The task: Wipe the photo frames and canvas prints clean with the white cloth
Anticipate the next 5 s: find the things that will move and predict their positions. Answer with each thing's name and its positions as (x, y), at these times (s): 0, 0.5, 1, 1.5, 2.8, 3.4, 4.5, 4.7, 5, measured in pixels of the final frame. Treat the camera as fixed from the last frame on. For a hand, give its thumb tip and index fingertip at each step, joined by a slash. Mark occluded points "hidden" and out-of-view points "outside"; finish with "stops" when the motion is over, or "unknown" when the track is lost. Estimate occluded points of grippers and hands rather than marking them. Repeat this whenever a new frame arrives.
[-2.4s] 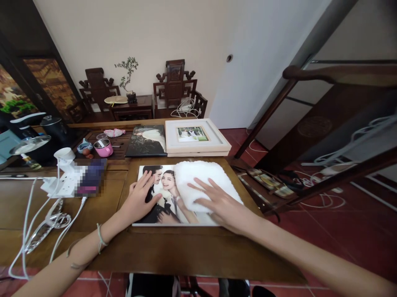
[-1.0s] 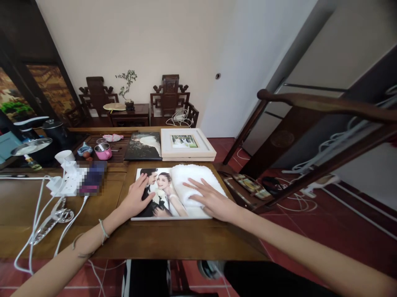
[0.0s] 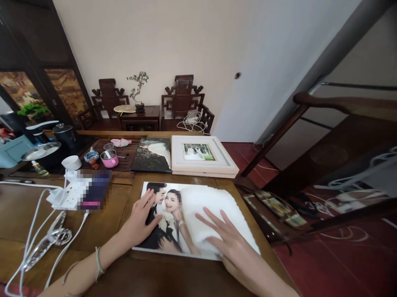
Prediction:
white fluffy cloth: (215, 218) (208, 199) (215, 225) (220, 232) (212, 209) (217, 201) (211, 202) (216, 225) (207, 218)
right hand: (229, 251)/(207, 249) (220, 227)/(196, 217) (234, 263)/(203, 252) (238, 268)/(206, 258) (224, 237)/(194, 226) (225, 229)/(196, 215) (216, 227)/(192, 214) (228, 262)/(199, 248) (218, 248)/(193, 238)

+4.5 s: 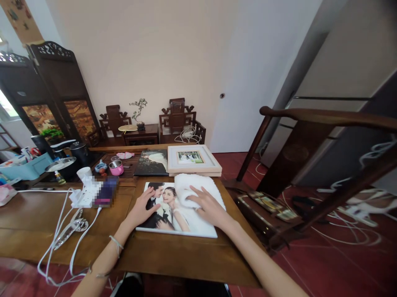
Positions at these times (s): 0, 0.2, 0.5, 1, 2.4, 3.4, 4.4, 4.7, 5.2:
white fluffy cloth: (198, 192) (201, 208) (195, 204) (196, 196) (193, 213) (183, 193) (182, 212) (182, 213) (196, 189)
right hand: (203, 211)/(184, 203) (211, 234)/(190, 227) (204, 225)/(185, 220) (202, 216)/(186, 210) (202, 234)/(186, 234) (183, 211)/(171, 207) (185, 239)/(168, 234) (185, 238)/(168, 231) (196, 202)/(185, 198)

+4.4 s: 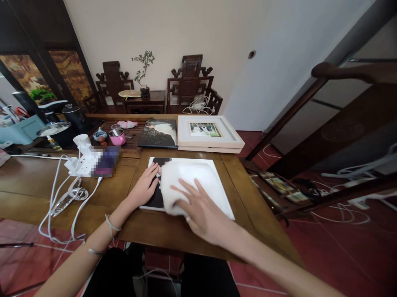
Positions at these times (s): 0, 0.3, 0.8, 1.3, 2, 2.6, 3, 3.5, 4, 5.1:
white fluffy cloth: (194, 188) (193, 189) (212, 164) (227, 209) (232, 214) (215, 164) (226, 221) (211, 173) (203, 183) (198, 170)
right hand: (194, 217)/(175, 209) (196, 215)/(175, 207) (210, 178)/(195, 173) (242, 242)/(223, 242) (243, 248)/(225, 248) (216, 180)/(202, 176) (237, 257)/(216, 253) (211, 194)/(196, 189) (205, 204)/(186, 199) (193, 190)/(179, 181)

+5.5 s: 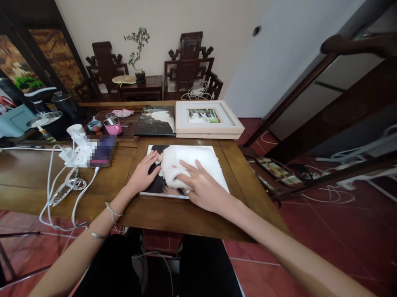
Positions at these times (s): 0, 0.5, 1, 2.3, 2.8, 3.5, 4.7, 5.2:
white fluffy cloth: (191, 168) (193, 182) (202, 157) (197, 182) (196, 178) (207, 175) (210, 158) (193, 161)
right hand: (195, 189)/(174, 182) (197, 207)/(176, 201) (200, 176)/(185, 171) (201, 209)/(179, 203) (200, 205)/(179, 199) (213, 200)/(190, 192) (208, 180)/(191, 174) (195, 185)/(175, 179)

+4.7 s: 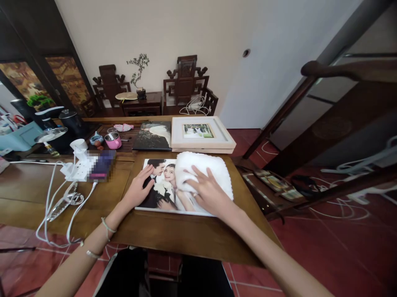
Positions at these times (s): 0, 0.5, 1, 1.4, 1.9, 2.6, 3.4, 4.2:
white fluffy cloth: (202, 174) (186, 177) (184, 216) (181, 175) (180, 173) (202, 167) (206, 169) (211, 180)
right hand: (201, 196)/(185, 190) (188, 201)/(169, 194) (191, 252)/(168, 244) (179, 201)/(163, 193) (173, 183)/(163, 180) (197, 178)/(187, 175) (203, 183)/(197, 181) (212, 201)/(200, 199)

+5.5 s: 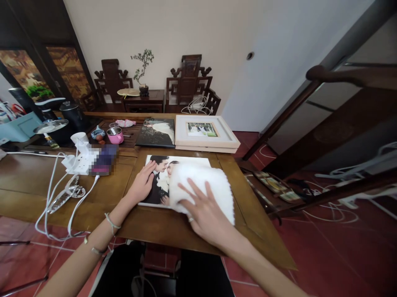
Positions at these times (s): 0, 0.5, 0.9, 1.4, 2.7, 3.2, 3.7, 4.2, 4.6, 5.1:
white fluffy cloth: (200, 191) (213, 181) (209, 179) (199, 163) (185, 178) (187, 187) (206, 160) (202, 198) (188, 159) (192, 190)
right hand: (198, 217)/(179, 207) (212, 201)/(195, 196) (210, 200)/(194, 197) (197, 179)/(184, 176) (187, 201)/(172, 195) (186, 213)/(169, 207) (202, 172)/(194, 171) (210, 224)/(191, 223) (182, 174)/(171, 170) (199, 213)/(183, 211)

